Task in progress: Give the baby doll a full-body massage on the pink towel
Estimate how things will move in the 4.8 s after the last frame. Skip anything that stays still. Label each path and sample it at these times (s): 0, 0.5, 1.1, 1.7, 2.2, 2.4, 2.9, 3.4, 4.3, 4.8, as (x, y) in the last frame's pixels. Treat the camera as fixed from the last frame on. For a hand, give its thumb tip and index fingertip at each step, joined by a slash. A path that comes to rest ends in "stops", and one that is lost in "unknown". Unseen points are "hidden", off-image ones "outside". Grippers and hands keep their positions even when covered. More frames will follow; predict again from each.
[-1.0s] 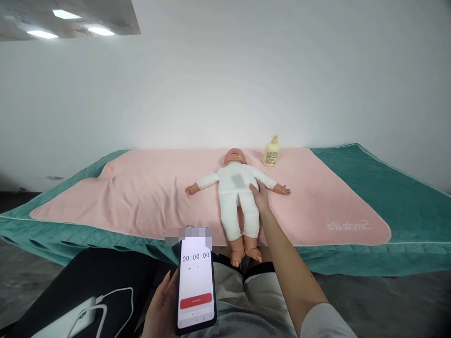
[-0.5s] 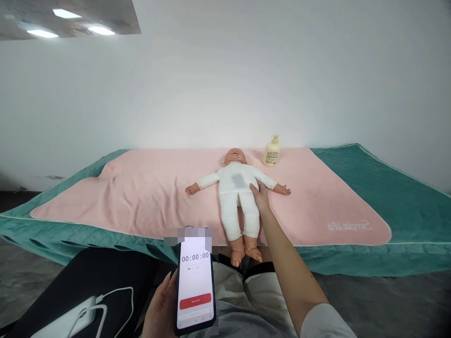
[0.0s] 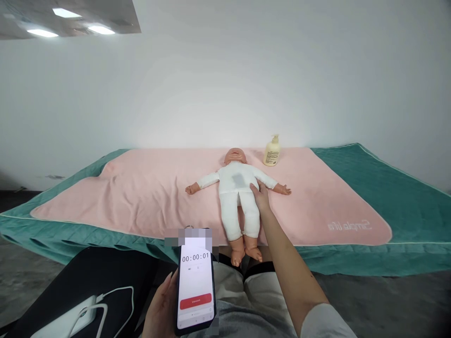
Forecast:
black smartphone: (195, 282) (180, 284) (126, 266) (120, 263) (116, 261) hidden hidden hidden hidden hidden
left hand: (176, 272)/(186, 262) (165, 272)/(187, 256) (108, 272)/(127, 250) unknown
right hand: (254, 180)/(256, 175) (254, 180)/(255, 176) (251, 182)/(252, 177) (251, 182)/(253, 177) (252, 182)/(254, 177) (259, 182)/(259, 178) (256, 151)/(256, 152) unknown

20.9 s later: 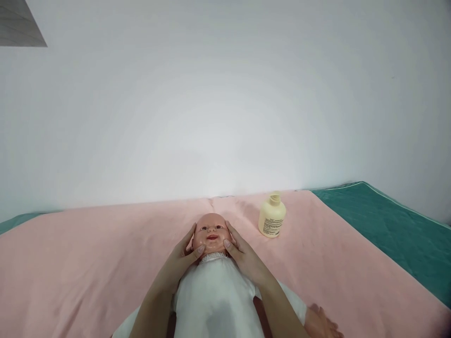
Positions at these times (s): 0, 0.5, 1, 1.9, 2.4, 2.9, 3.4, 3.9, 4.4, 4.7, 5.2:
left hand: (204, 240)/(195, 224) (211, 245)/(195, 222) (209, 240)/(196, 223) (210, 244)/(194, 223) (211, 242)/(195, 222) (204, 236)/(195, 223) (213, 243)/(195, 222) (207, 238)/(194, 222) (210, 241)/(194, 222) (214, 244)/(195, 222) (207, 238)/(194, 222)
right hand: (225, 237)/(227, 220) (218, 245)/(227, 219) stops

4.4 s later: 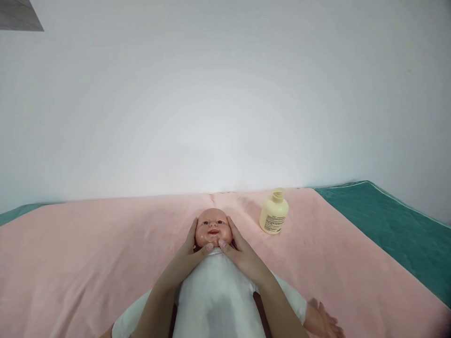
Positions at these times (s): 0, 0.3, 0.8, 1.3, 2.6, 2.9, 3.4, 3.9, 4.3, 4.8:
left hand: (211, 237)/(195, 217) (215, 239)/(196, 217) (209, 234)/(195, 217) (208, 235)/(195, 217) (208, 234)/(195, 217) (213, 238)/(195, 218) (207, 232)/(196, 218) (210, 235)/(196, 217) (214, 237)/(197, 216) (202, 229)/(195, 218)

